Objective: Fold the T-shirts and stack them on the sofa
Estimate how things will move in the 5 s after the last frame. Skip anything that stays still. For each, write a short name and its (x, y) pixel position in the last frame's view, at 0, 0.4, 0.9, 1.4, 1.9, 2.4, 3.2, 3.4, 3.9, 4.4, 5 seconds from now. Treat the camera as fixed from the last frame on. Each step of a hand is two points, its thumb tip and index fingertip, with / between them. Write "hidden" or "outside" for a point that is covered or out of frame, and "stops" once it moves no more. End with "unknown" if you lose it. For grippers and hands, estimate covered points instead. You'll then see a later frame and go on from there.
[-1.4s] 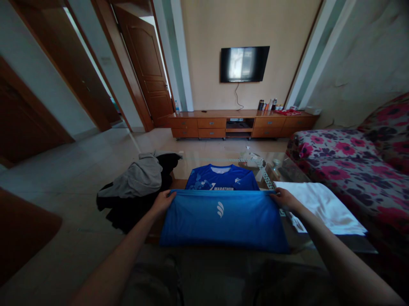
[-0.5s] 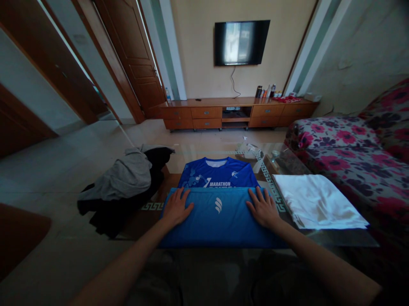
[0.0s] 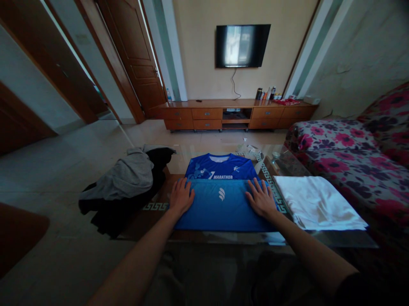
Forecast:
left hand: (194, 191)/(192, 182) (197, 195)/(196, 183) (224, 221)/(225, 201) (212, 218)/(209, 199) (186, 213)/(183, 198) (188, 199)/(184, 186) (187, 191)/(182, 181) (177, 188)/(170, 182) (175, 188)/(176, 187) (175, 187)/(172, 186) (183, 192)/(179, 182)
right hand: (247, 194)/(249, 183) (240, 200)/(243, 188) (214, 213)/(216, 197) (229, 217)/(231, 199) (258, 214)/(261, 198) (254, 198)/(258, 185) (255, 194)/(261, 183) (259, 190)/(267, 181) (262, 190)/(268, 185) (262, 191)/(268, 184) (255, 193)/(262, 183)

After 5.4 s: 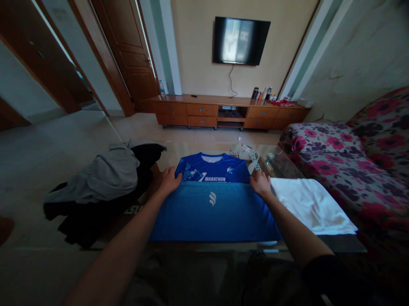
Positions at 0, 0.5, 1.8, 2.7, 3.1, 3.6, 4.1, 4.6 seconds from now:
blue marathon T-shirt: (213, 199) (213, 204) (213, 210) stops
left hand: (180, 173)/(175, 167) (182, 163)/(181, 157) (162, 213)/(168, 209) (182, 237)/(189, 235) (182, 243)/(189, 241) (191, 235)/(187, 238) (200, 196)/(199, 186) (210, 195)/(209, 183)
right hand: (252, 176)/(255, 170) (245, 165)/(246, 159) (265, 213)/(258, 203) (245, 236)/(236, 234) (248, 243)/(239, 239) (242, 225)/(239, 226) (230, 193)/(230, 183) (211, 194)/(214, 182)

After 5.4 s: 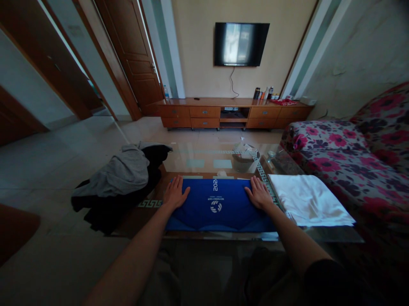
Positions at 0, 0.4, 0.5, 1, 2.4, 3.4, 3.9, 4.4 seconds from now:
blue marathon T-shirt: (217, 205) (217, 205) (217, 205) (217, 205) (217, 205) (216, 205) (215, 205) (234, 206)
left hand: (188, 188)/(182, 177) (190, 186)/(184, 175) (196, 190)/(193, 178) (192, 194)/(190, 183) (205, 215)/(207, 197) unknown
right hand: (246, 188)/(252, 178) (245, 187)/(251, 178) (240, 189)/(245, 178) (237, 197)/(243, 184) (224, 217)/(226, 196) unknown

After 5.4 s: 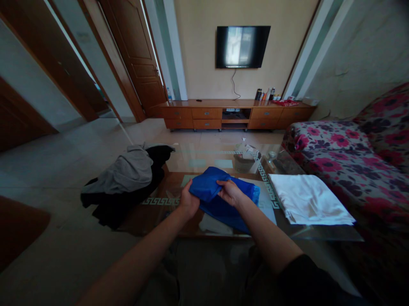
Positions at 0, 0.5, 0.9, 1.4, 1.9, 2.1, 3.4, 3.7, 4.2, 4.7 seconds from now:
blue marathon T-shirt: (224, 196) (224, 198) (225, 200) (229, 200) (232, 201) (231, 200) (234, 206) (233, 203) (232, 201) (237, 193)
left hand: (194, 180)/(202, 178) (207, 191)/(207, 187) (219, 200)/(216, 194) (232, 208)/(231, 205) (239, 220)/(236, 218) (236, 221)/(235, 221) (227, 211)/(228, 202) (213, 189)/(201, 172) (210, 184)/(212, 183) (206, 186)/(205, 177)

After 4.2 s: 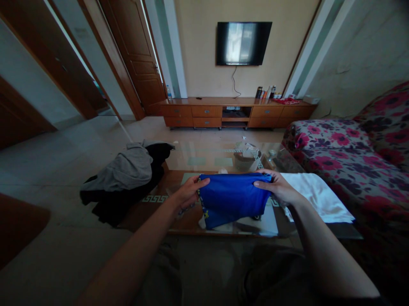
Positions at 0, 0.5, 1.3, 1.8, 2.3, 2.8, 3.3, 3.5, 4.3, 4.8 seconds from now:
blue marathon T-shirt: (233, 198) (237, 190) (245, 200) (243, 200) (233, 190) (221, 173) (224, 204) stops
left hand: (210, 181)/(212, 180) (206, 183)/(205, 175) (212, 209)/(205, 209) (212, 211)/(210, 208) (201, 182)/(201, 181) (193, 184)/(196, 182) (198, 231)/(201, 229) (207, 209)/(207, 210) (225, 206)/(225, 201) (233, 233)/(235, 222)
right hand: (255, 185)/(253, 177) (260, 181)/(258, 172) (262, 187)/(258, 176) (259, 188)/(254, 176) (252, 173)/(251, 166) (247, 181)/(245, 175) (253, 232)/(248, 222) (239, 208)/(240, 206) (238, 201)/(237, 198) (251, 223)/(246, 220)

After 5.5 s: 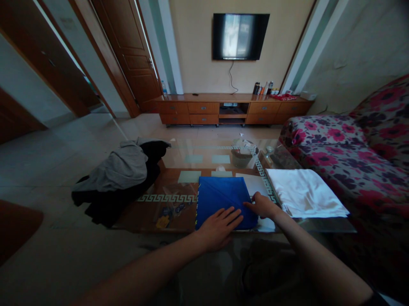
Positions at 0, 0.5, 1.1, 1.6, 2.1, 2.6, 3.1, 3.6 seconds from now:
blue marathon T-shirt: (226, 202) (224, 204) (224, 204) (238, 201) (283, 171) (300, 175) (301, 177) (295, 177)
left hand: (233, 241)/(245, 219) (234, 246)/(248, 226) (244, 265)/(252, 248) (225, 283)/(224, 277) unknown
right hand: (245, 204)/(252, 201) (242, 207)/(249, 205) (241, 196)/(244, 201) (251, 177)/(255, 178) (288, 144)/(290, 143) (312, 153)/(316, 154) (310, 153)/(313, 154) (309, 152)/(312, 151)

